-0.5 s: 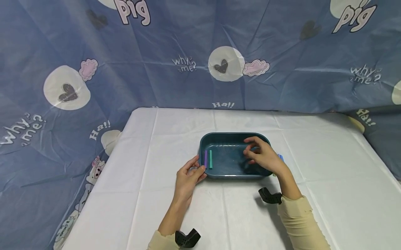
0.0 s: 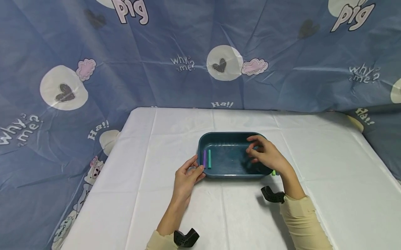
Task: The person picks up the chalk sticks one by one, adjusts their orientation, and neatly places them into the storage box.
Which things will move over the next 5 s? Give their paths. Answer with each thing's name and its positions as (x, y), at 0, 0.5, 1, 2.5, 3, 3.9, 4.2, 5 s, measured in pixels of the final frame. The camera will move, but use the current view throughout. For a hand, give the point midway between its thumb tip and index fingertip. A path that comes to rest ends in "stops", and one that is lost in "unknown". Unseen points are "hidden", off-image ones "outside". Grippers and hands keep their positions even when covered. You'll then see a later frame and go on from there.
right hand: (243, 145) (248, 145) (253, 145) (271, 148) (276, 150) (278, 155) stops

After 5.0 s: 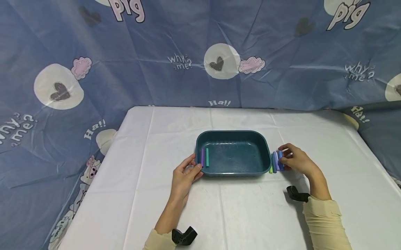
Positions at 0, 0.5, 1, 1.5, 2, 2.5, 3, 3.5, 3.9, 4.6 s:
light blue chalk stick: (281, 160) (282, 151) (277, 146) (268, 146) (264, 146) (258, 146) (252, 147) (247, 148) (243, 148) (239, 148)
right hand: (275, 154) (277, 144) (273, 140) (265, 140) (261, 140) (255, 140) (248, 140) (243, 141) (240, 142) (235, 143)

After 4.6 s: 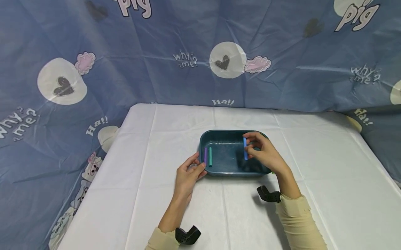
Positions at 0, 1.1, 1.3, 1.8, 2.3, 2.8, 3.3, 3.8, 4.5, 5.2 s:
light blue chalk stick: (246, 148) (237, 149) (236, 150) (232, 150) (228, 152) (225, 153) (222, 155) (220, 155) (215, 156) (215, 156)
right hand: (240, 142) (232, 143) (231, 144) (227, 145) (223, 145) (219, 147) (216, 148) (214, 149) (209, 150) (209, 151)

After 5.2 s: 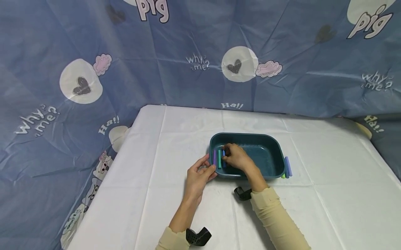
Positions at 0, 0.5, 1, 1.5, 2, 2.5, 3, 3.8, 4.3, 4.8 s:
right hand: (218, 153) (219, 153) (224, 153) (228, 152) (235, 149) (242, 148) (250, 146) (261, 146) (265, 147) (271, 147)

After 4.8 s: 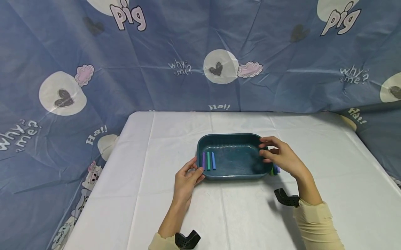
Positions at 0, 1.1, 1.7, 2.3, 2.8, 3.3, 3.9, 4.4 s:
lavender chalk stick: (278, 170) (278, 170) (278, 170) (277, 163) (277, 162) (277, 149) (266, 146) (256, 147)
right hand: (255, 146) (269, 145) (273, 148) (271, 158) (272, 157) (273, 145) (263, 141) (252, 141)

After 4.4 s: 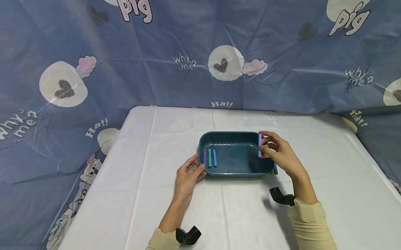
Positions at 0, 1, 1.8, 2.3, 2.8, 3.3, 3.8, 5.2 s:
lavender chalk stick: (260, 145) (244, 148) (232, 151) (228, 153) (224, 155) (222, 157) stops
right hand: (255, 140) (237, 143) (227, 146) (223, 148) (218, 150) (216, 152) stops

